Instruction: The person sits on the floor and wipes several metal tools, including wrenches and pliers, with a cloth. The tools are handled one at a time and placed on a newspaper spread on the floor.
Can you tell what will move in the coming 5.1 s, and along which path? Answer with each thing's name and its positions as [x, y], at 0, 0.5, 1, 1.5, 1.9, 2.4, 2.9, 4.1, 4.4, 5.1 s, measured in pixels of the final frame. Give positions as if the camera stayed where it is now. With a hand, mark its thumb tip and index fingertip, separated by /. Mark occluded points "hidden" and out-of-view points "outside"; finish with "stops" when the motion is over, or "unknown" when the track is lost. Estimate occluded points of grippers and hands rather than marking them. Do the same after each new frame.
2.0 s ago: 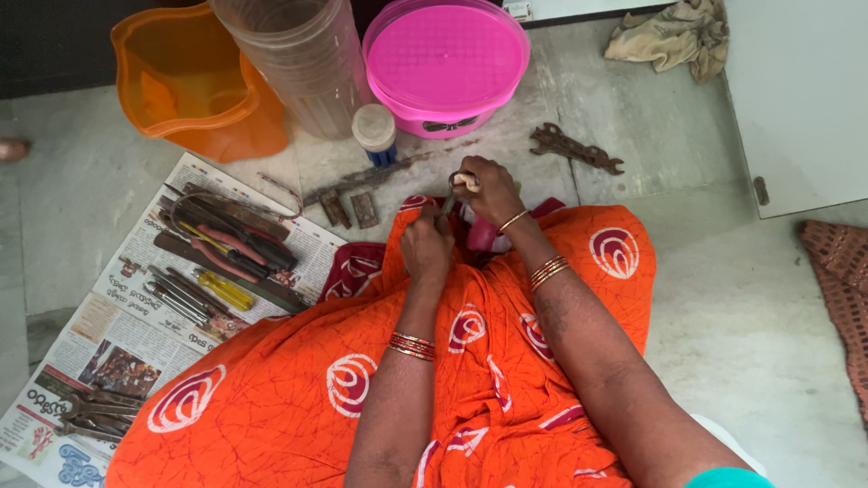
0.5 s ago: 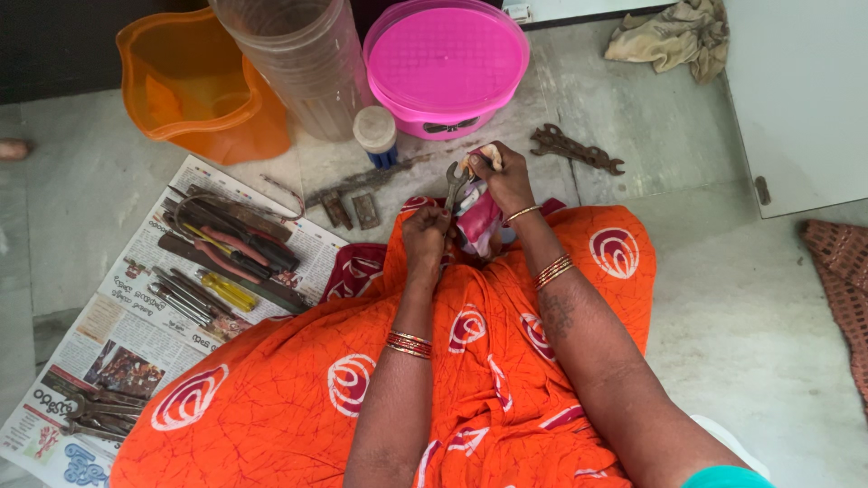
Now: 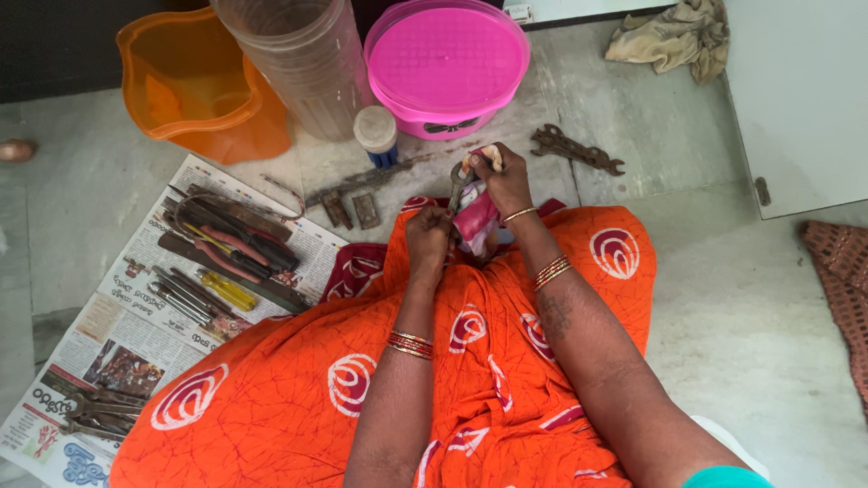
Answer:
silver open-ended wrench: [453, 201] [451, 199] [453, 212] [445, 222] [439, 220] [360, 221] [247, 256] [89, 389] [134, 383] [130, 395]
multicoloured wiping cloth: [476, 210] [475, 210] [476, 213] [463, 221] [455, 221] [435, 260] [375, 304] [180, 370] [165, 367] [183, 359]
left hand: [450, 214]/[454, 216] [447, 210]/[452, 214] [449, 217]/[452, 216] [440, 214]/[441, 209] [434, 214]/[435, 213] [374, 225]/[360, 217] [276, 268]/[247, 253] [120, 399]/[107, 385] [178, 386]/[165, 379] [165, 412]/[149, 406]
right hand: [473, 160]/[472, 160] [473, 158]/[471, 158] [469, 162]/[463, 162] [441, 186]/[446, 162] [430, 190]/[443, 186] [405, 223]/[406, 219] [317, 288]/[323, 282] [114, 400]/[110, 390] [176, 388]/[158, 380] [195, 372]/[185, 351]

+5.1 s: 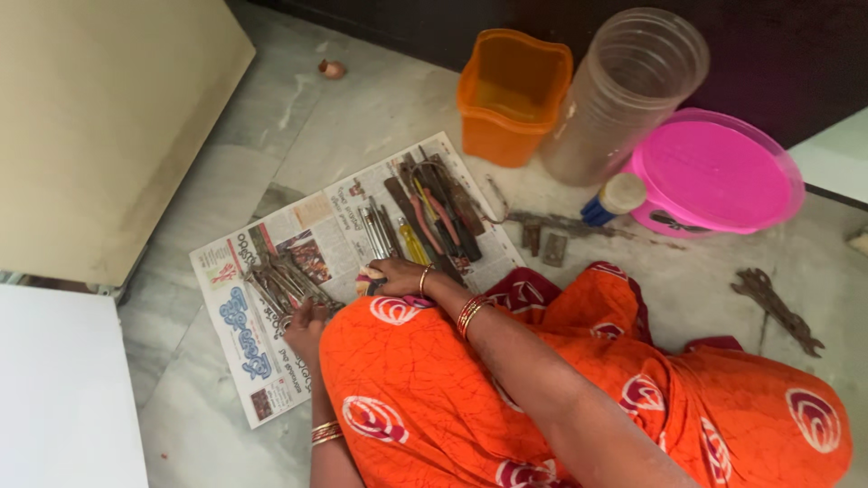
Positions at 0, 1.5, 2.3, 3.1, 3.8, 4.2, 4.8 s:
multicoloured wiping cloth: [368, 281] [694, 289] [666, 277] [671, 274] [671, 254] [678, 249] [726, 242]
left hand: [320, 311]/[311, 299] [677, 266]/[660, 244] [632, 235]/[631, 243] [675, 257]/[669, 217] [682, 252]/[650, 218] [702, 257]/[659, 215] [695, 257]/[704, 248]
right hand: [372, 296]/[369, 275] [703, 258]/[703, 246] [703, 274]/[695, 236] [707, 256]/[670, 252] [688, 258]/[700, 233] [721, 254]/[716, 226] [754, 263]/[758, 233]

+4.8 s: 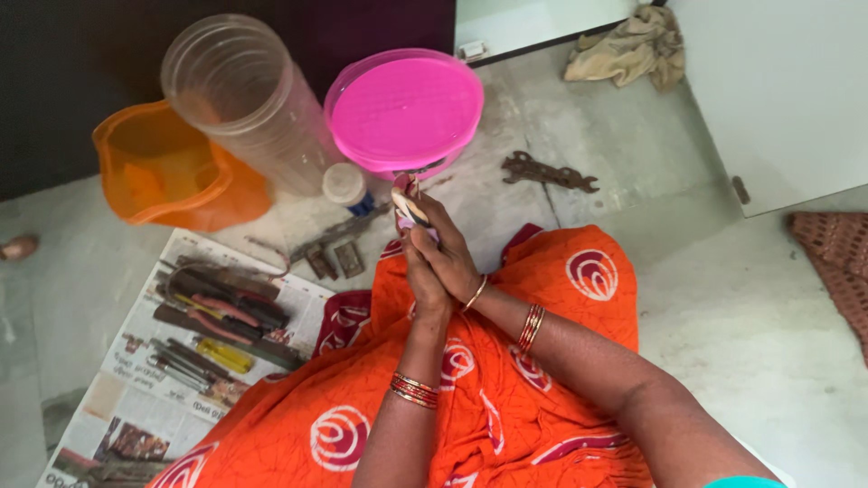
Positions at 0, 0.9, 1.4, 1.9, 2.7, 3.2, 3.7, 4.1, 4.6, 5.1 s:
multicoloured wiping cloth: [410, 210] [533, 172] [455, 213] [444, 212] [478, 219] [463, 240] [399, 246] [405, 241] [438, 217] [405, 247]
rusty flat multi-hole spanner: [536, 169] [519, 175] [439, 214] [431, 211] [428, 228] [412, 238] [390, 260] [399, 264] [404, 246] [389, 253]
rusty open-ended wrench: [564, 178] [587, 190] [481, 229] [485, 221] [438, 261] stops
left hand: [408, 231]/[420, 210] [486, 249]/[491, 246] [463, 249]/[468, 243] [459, 247]/[462, 240] [449, 242]/[451, 234] [414, 262]/[422, 251] [391, 263]/[402, 260] [398, 266]/[409, 259] [399, 265]/[409, 256] [389, 265]/[399, 258]
right hand: [416, 232]/[412, 197] [536, 193]/[538, 164] [469, 226]/[451, 204] [457, 229]/[446, 203] [452, 190]/[455, 190] [446, 216]/[432, 189] [389, 254]/[384, 237] [400, 240]/[396, 231] [424, 204]/[422, 190] [398, 249]/[386, 237]

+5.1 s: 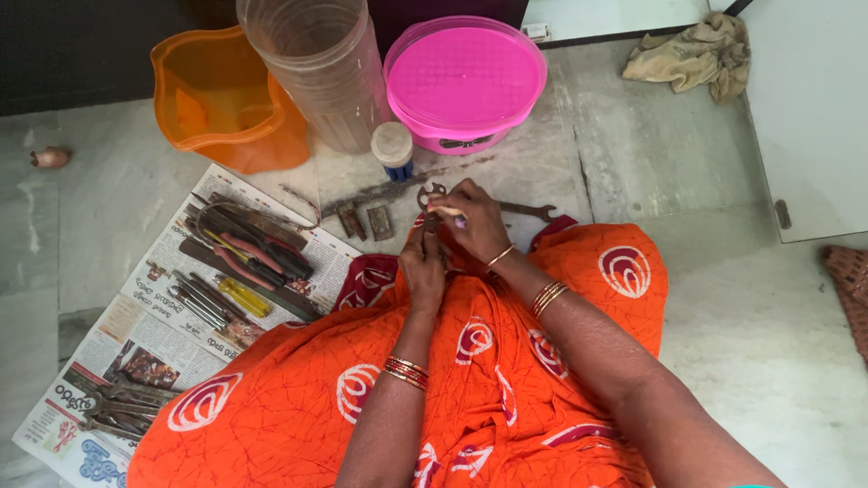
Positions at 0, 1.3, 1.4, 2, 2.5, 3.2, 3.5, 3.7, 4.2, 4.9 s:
multicoloured wiping cloth: [449, 213] [489, 185] [483, 187] [461, 201] [468, 195] [462, 218] [471, 178] [503, 174] [515, 172] [482, 203]
rusty flat multi-hole spanner: [430, 217] [448, 213] [444, 215] [447, 227] [448, 219] [446, 227] [455, 206] [446, 187] [450, 193] [432, 201]
left hand: [429, 228]/[439, 224] [440, 228]/[452, 232] [437, 227]/[452, 234] [445, 235]/[452, 225] [444, 234]/[448, 225] [447, 224]/[444, 222] [446, 227]/[446, 215] [440, 208]/[453, 214] [442, 212]/[455, 211] [423, 217]/[435, 221]
right hand: [441, 214]/[431, 200] [476, 170]/[477, 159] [471, 178]/[470, 164] [453, 197]/[446, 185] [458, 190]/[453, 174] [469, 213]/[445, 204] [473, 178]/[459, 165] [493, 162]/[485, 143] [501, 141]/[501, 126] [467, 183]/[464, 169]

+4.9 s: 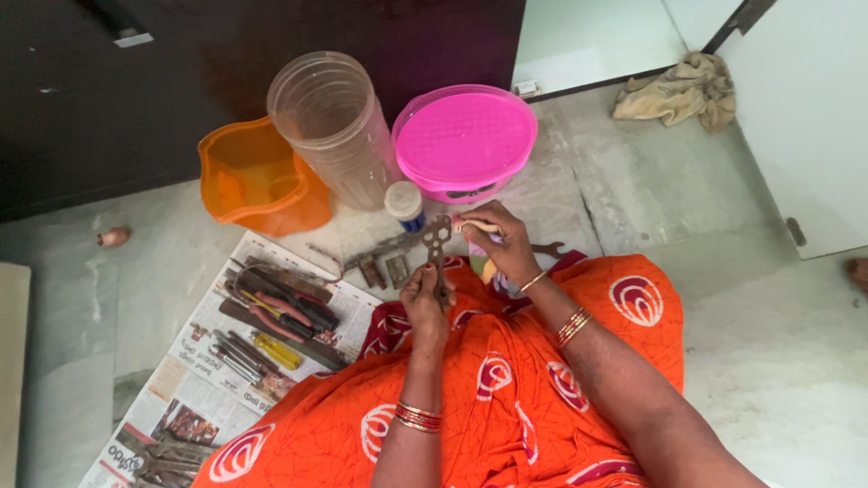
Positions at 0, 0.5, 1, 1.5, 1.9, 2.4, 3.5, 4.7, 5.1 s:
multicoloured wiping cloth: [481, 248] [456, 276] [489, 254] [490, 223] [470, 239] [476, 237] [450, 271] [457, 239] [454, 249]
rusty flat multi-hole spanner: [435, 249] [428, 249] [448, 255] [456, 249] [451, 262] [459, 260] [438, 256] [448, 264] [444, 267]
left hand: [428, 265]/[440, 268] [425, 266]/[436, 269] [438, 268]/[452, 273] [455, 272]/[449, 257] [449, 276]/[448, 261] [452, 271]/[462, 277] [436, 273]/[446, 272] [451, 272]/[457, 273] [446, 274]/[454, 270]
right hand: [466, 231]/[462, 218] [437, 269]/[431, 259] [470, 232]/[466, 219] [473, 216]/[475, 195] [454, 250]/[451, 232] [470, 242]/[467, 230] [446, 276]/[434, 259] [456, 241]/[448, 227] [454, 252]/[439, 234]

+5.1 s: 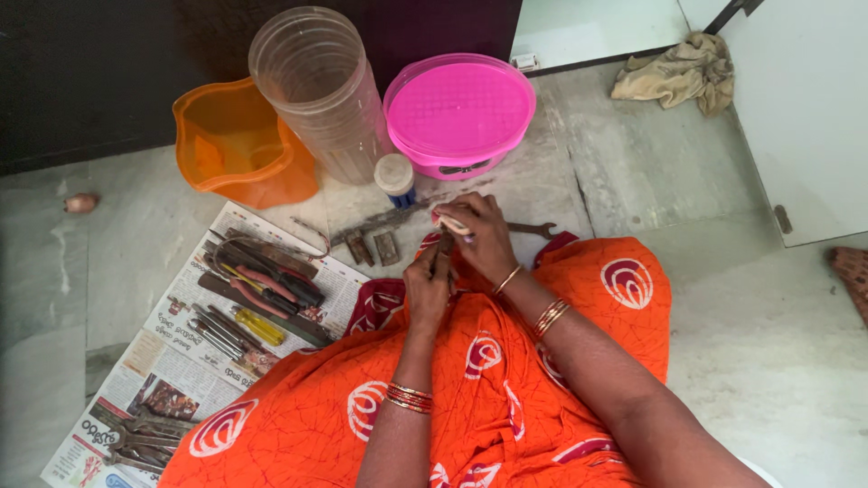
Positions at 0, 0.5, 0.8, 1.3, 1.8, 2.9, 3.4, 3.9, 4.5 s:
multicoloured wiping cloth: [454, 226] [468, 220] [448, 241] [486, 228] [474, 244] [468, 211] [452, 223] [459, 221] [485, 228]
rusty flat multi-hole spanner: [443, 244] [436, 235] [433, 234] [444, 220] [445, 225] [449, 234] [439, 245] [449, 247] [453, 227]
left hand: [445, 251]/[453, 248] [432, 251]/[442, 247] [422, 246]/[439, 257] [434, 245]/[430, 228] [457, 255]/[451, 241] [448, 253]/[448, 239] [440, 251]/[441, 241] [450, 254]/[449, 245] [443, 246]/[444, 237]
right hand: [454, 229]/[440, 209] [460, 219]/[451, 199] [448, 246]/[429, 232] [478, 190]/[475, 184] [459, 209]/[456, 196] [462, 206]/[461, 190] [458, 240]/[434, 226] [451, 217]/[444, 205] [487, 184]/[484, 184]

